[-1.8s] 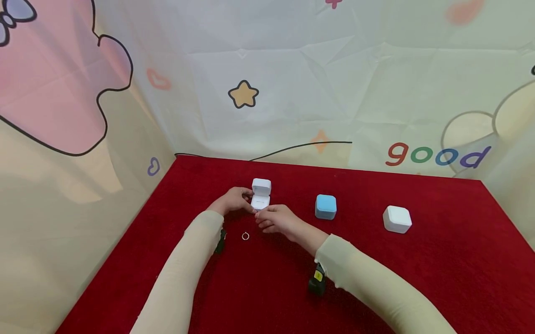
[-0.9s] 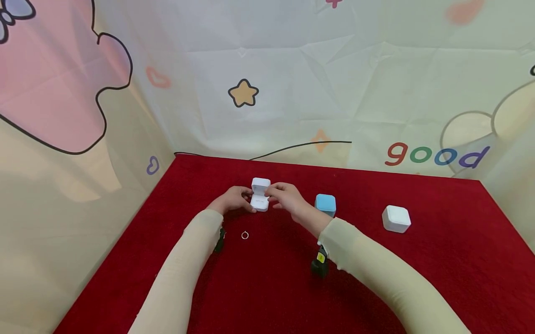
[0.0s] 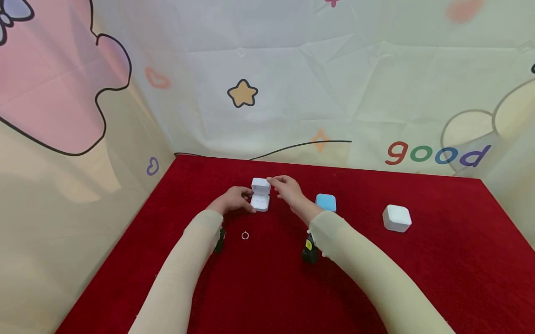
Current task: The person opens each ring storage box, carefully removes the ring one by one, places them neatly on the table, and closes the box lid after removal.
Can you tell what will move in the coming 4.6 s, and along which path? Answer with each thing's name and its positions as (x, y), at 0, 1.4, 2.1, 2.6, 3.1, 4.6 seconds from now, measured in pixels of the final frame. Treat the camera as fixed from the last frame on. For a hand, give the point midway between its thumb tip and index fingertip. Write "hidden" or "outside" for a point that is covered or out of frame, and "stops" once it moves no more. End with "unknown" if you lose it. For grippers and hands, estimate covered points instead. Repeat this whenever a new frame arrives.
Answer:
right hand: (273, 178) (269, 183) (268, 184) (268, 186) (268, 187) (264, 194)

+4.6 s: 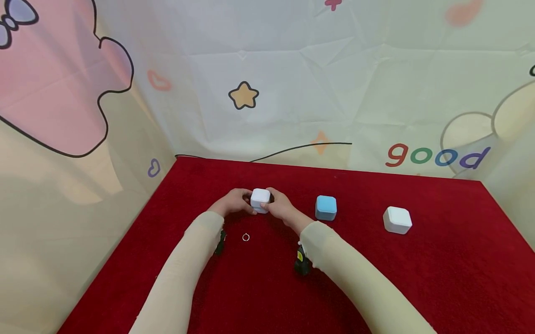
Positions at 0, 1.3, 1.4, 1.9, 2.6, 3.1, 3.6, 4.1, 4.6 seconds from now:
left hand: (260, 201) (260, 201) (260, 201) (260, 201) (260, 201) (260, 200) (252, 195) (250, 193) (260, 194)
right hand: (265, 196) (266, 198) (266, 197) (266, 198) (266, 198) (269, 197) (277, 198) (286, 199) (295, 201)

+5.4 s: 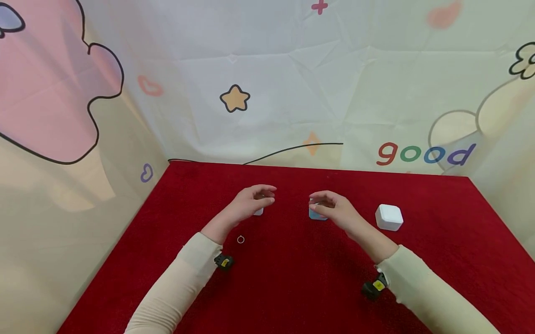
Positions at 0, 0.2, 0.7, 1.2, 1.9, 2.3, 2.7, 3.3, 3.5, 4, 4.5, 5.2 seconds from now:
left hand: (277, 194) (283, 193) (297, 194) (307, 196) (313, 201) stops
right hand: (310, 199) (317, 196) (330, 191) (329, 193) (324, 198) stops

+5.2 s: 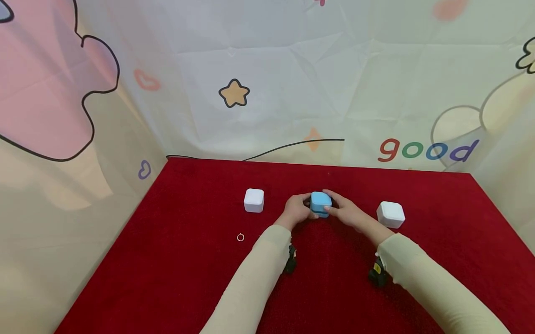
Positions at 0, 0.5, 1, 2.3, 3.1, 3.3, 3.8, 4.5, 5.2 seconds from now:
right hand: (322, 196) (322, 195) (322, 194) (322, 191) (323, 191) (323, 190) (324, 188) (324, 186) (333, 183)

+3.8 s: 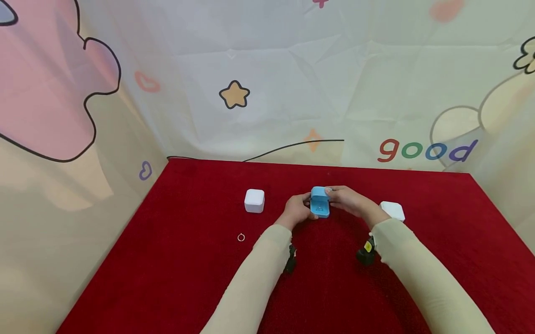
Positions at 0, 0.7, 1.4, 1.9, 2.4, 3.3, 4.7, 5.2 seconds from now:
right hand: (324, 189) (324, 186) (333, 183) (338, 187) (329, 196) (321, 205) stops

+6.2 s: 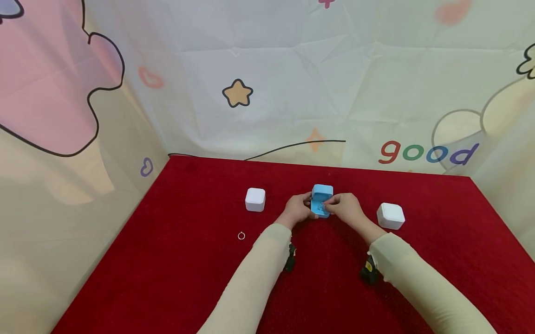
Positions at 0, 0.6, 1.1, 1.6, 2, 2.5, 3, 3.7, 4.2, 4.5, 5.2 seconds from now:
silver ring: (320, 208) (321, 207) (322, 207) (322, 205) (324, 203) (326, 202) (327, 203) (327, 207) (327, 212) (328, 215) (325, 224)
right hand: (323, 204) (324, 204) (324, 204) (324, 202) (326, 201) (327, 199) (327, 199) (329, 204) (329, 208) (329, 211) (326, 220)

